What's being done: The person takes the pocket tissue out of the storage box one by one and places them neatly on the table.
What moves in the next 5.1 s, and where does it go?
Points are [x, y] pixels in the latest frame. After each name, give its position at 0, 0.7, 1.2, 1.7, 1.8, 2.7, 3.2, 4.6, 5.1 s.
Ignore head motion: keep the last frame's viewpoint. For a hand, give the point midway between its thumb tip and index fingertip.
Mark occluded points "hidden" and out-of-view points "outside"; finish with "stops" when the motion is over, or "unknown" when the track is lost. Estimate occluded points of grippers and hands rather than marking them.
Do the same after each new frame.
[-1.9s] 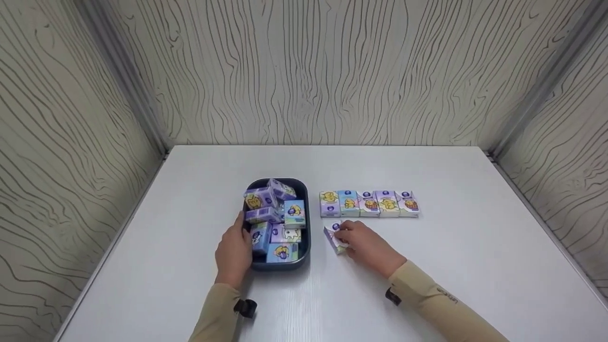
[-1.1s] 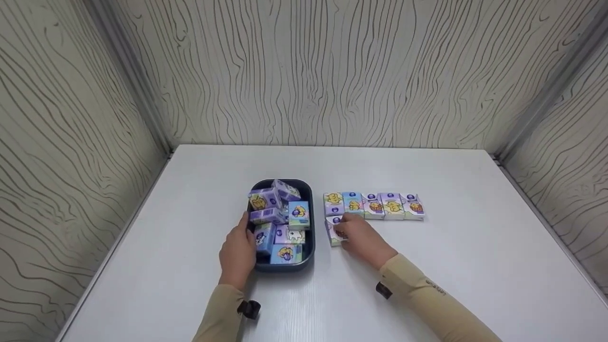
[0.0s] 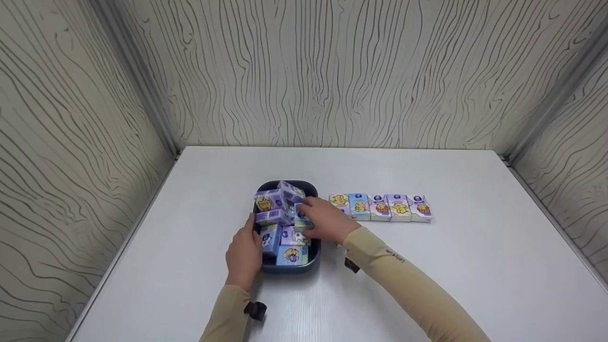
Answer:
blue tissue pack with yellow cartoon: [303, 217] [301, 218] [300, 219] [299, 221] [299, 221] [336, 210] [365, 222] [362, 230] [362, 230]
right hand: [306, 228] [303, 231] [301, 233] [299, 232] [299, 232] [336, 220] [365, 231] [353, 250] [354, 247]

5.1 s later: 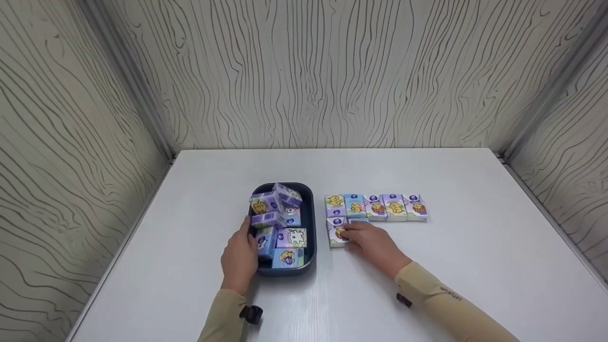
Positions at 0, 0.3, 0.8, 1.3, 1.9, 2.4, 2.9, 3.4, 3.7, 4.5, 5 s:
blue tissue pack with yellow cartoon: [288, 257] [288, 257] [288, 257] [288, 257] [285, 258] [285, 255] [284, 253] [291, 241] [311, 232] [383, 238] [385, 243]
right hand: [350, 248] [350, 248] [331, 240] [296, 261] [294, 265] [293, 262] [292, 261] [295, 250] [313, 238] [388, 245] [392, 251]

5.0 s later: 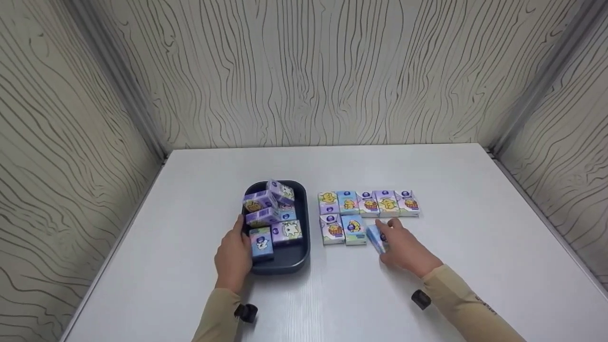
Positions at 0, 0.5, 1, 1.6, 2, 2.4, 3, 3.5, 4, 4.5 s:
blue tissue pack with yellow cartoon: [378, 238] [376, 232] [373, 228] stops
purple tissue pack with orange cartoon: [258, 201] [258, 201] [258, 201] [258, 201] [258, 201] [258, 201] [258, 201] [256, 206] [270, 195] [335, 198]
right hand: [385, 246] [380, 248] [376, 242] [376, 242] [363, 231] [319, 212] [274, 204] [274, 210] [283, 201] [347, 205]

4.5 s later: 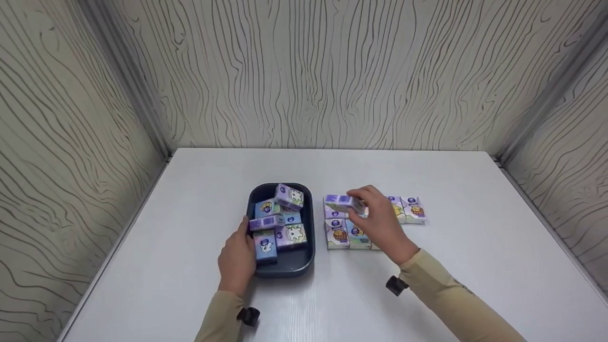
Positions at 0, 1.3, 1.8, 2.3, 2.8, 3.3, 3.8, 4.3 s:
purple tissue pack with orange cartoon: [343, 203] [404, 241] [401, 236] stops
right hand: [355, 211] [409, 256] [406, 250] [357, 225] [304, 212] [297, 210] [295, 214] [295, 218]

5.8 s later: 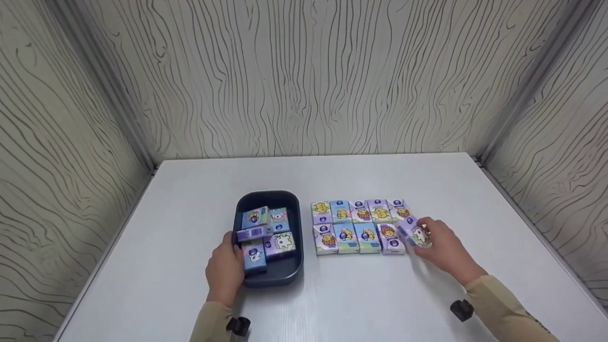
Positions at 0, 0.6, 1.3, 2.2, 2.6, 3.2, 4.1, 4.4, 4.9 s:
purple tissue pack with orange cartoon: [254, 233] [254, 233] [254, 233] [254, 233] [254, 234] [255, 233] [322, 226] [339, 248] [337, 285]
right hand: [423, 244] [418, 253] [413, 248] [294, 234] [270, 243] [269, 241] [335, 233] [348, 258] [341, 308]

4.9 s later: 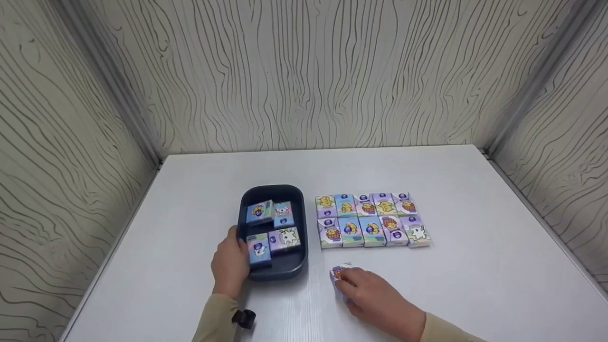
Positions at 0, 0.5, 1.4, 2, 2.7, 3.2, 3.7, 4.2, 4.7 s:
purple tissue pack with orange cartoon: [342, 279] [334, 270] stops
purple tissue pack with white cat: [283, 238] [283, 238] [283, 238] [281, 241] [281, 242] [281, 233] [321, 229] [370, 259] [370, 269]
right hand: [346, 301] [341, 289] [333, 273] [287, 254] [288, 250] [287, 243] [325, 239] [372, 264] [376, 274]

